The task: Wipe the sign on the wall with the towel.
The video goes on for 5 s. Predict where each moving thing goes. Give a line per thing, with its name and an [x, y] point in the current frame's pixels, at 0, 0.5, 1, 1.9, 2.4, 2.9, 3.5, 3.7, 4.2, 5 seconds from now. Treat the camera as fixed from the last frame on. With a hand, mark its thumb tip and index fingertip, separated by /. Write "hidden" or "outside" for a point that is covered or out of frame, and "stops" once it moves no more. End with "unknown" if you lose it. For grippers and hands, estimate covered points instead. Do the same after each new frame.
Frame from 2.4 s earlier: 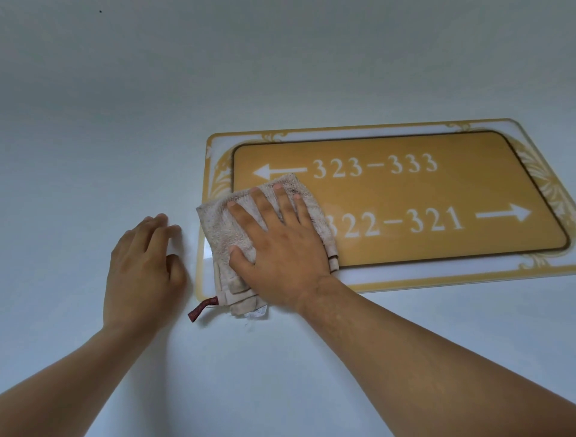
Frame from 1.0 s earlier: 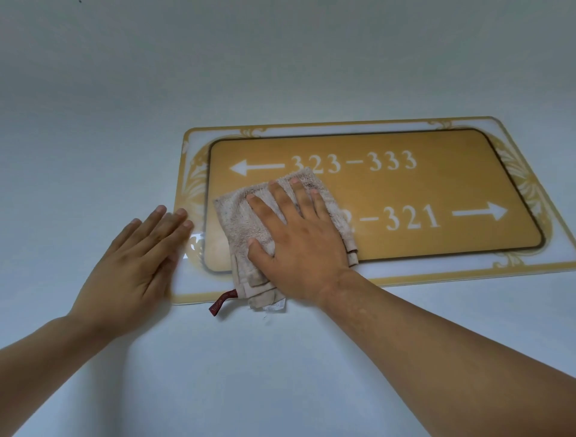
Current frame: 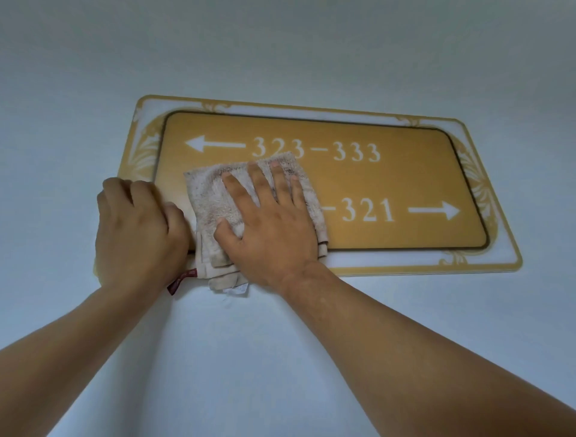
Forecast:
beige folded towel: [256, 218] [266, 223] [288, 227] [298, 223] [295, 228] [296, 229] [307, 230] [317, 229] [349, 231] [394, 230]
left hand: [162, 208]/[153, 204] [175, 215]/[183, 193] [190, 220]/[185, 197] [184, 214]/[186, 193] [188, 221]/[181, 200] [207, 226]/[190, 203] [213, 224]/[197, 203] [217, 221]/[202, 197] [263, 220]/[243, 196] [320, 219]/[310, 200]
right hand: [223, 216]/[231, 172] [235, 222]/[241, 177] [259, 224]/[261, 179] [264, 224]/[268, 182] [263, 227]/[266, 184] [268, 227]/[267, 182] [285, 228]/[279, 183] [294, 229]/[288, 184] [328, 231]/[320, 185] [375, 232]/[367, 187]

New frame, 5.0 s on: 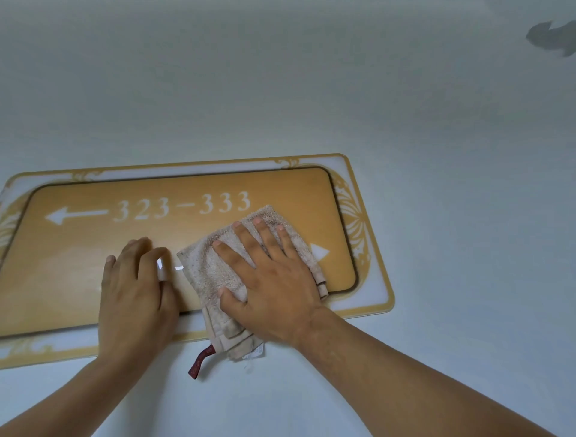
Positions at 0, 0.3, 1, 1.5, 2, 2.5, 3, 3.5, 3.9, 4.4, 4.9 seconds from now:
beige folded towel: [251, 278] [259, 279] [309, 266] [337, 264] [376, 260] [404, 254] [405, 262] [397, 260] [368, 222] [331, 187] [295, 188]
left hand: [160, 281]/[164, 258] [173, 278]/[172, 258] [233, 282]/[228, 251] [243, 283]/[233, 253] [292, 272]/[281, 239] [296, 272]/[284, 241] [298, 271]/[282, 237] [297, 272]/[282, 239] [304, 270]/[287, 238] [178, 252]/[169, 226] [134, 273]/[129, 251]
right hand: [225, 285]/[222, 237] [231, 285]/[227, 238] [281, 273]/[276, 228] [312, 269]/[304, 226] [349, 260]/[343, 219] [379, 250]/[375, 212] [377, 258]/[370, 222] [367, 251]/[362, 214] [334, 209]/[343, 179] [296, 175]/[315, 151] [256, 176]/[277, 151]

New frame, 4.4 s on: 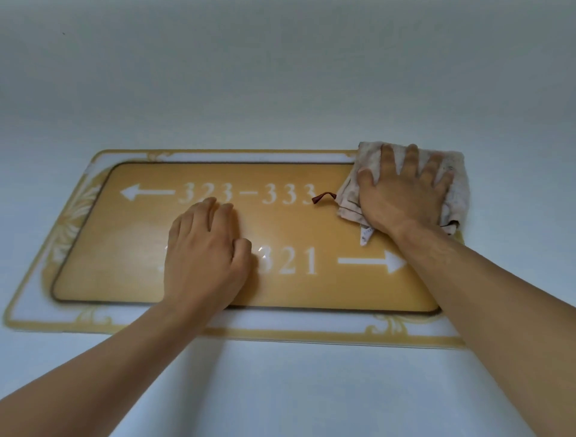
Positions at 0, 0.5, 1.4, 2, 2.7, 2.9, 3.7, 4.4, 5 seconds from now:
beige folded towel: [407, 188] [364, 186] [239, 187] [146, 191] [115, 223] [111, 235] [150, 328] [154, 352] outside
left hand: [234, 240]/[227, 212] [189, 257]/[186, 233] [85, 255]/[94, 229] [33, 257]/[44, 228] [16, 254]/[49, 221] [21, 256]/[57, 244] [123, 301]/[119, 277] [113, 309]/[120, 310] outside/[174, 404]
right hand: [367, 170]/[390, 145] [321, 169]/[346, 143] [193, 174]/[223, 146] [93, 180]/[125, 149] [57, 217]/[87, 177] [63, 229]/[92, 192] [198, 280]/[177, 259] [209, 282]/[232, 274] [373, 363]/[380, 339]

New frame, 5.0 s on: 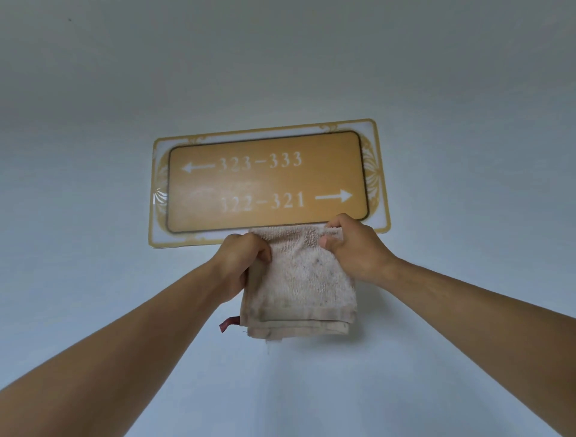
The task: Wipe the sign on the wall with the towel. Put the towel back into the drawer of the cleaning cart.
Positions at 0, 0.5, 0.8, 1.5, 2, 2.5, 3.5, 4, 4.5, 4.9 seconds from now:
beige folded towel: [300, 280] [298, 290] [281, 290] [260, 296] [255, 298] [316, 304] outside hidden hidden hidden
left hand: [267, 260]/[265, 251] [258, 263]/[259, 263] [237, 258]/[240, 259] [209, 262]/[215, 269] [212, 264]/[217, 268] [274, 264]/[272, 275] outside unknown
right hand: [321, 236]/[325, 230] [328, 234]/[330, 221] [312, 232]/[318, 217] [287, 231]/[291, 216] [287, 233]/[292, 221] [355, 240]/[350, 226] outside unknown

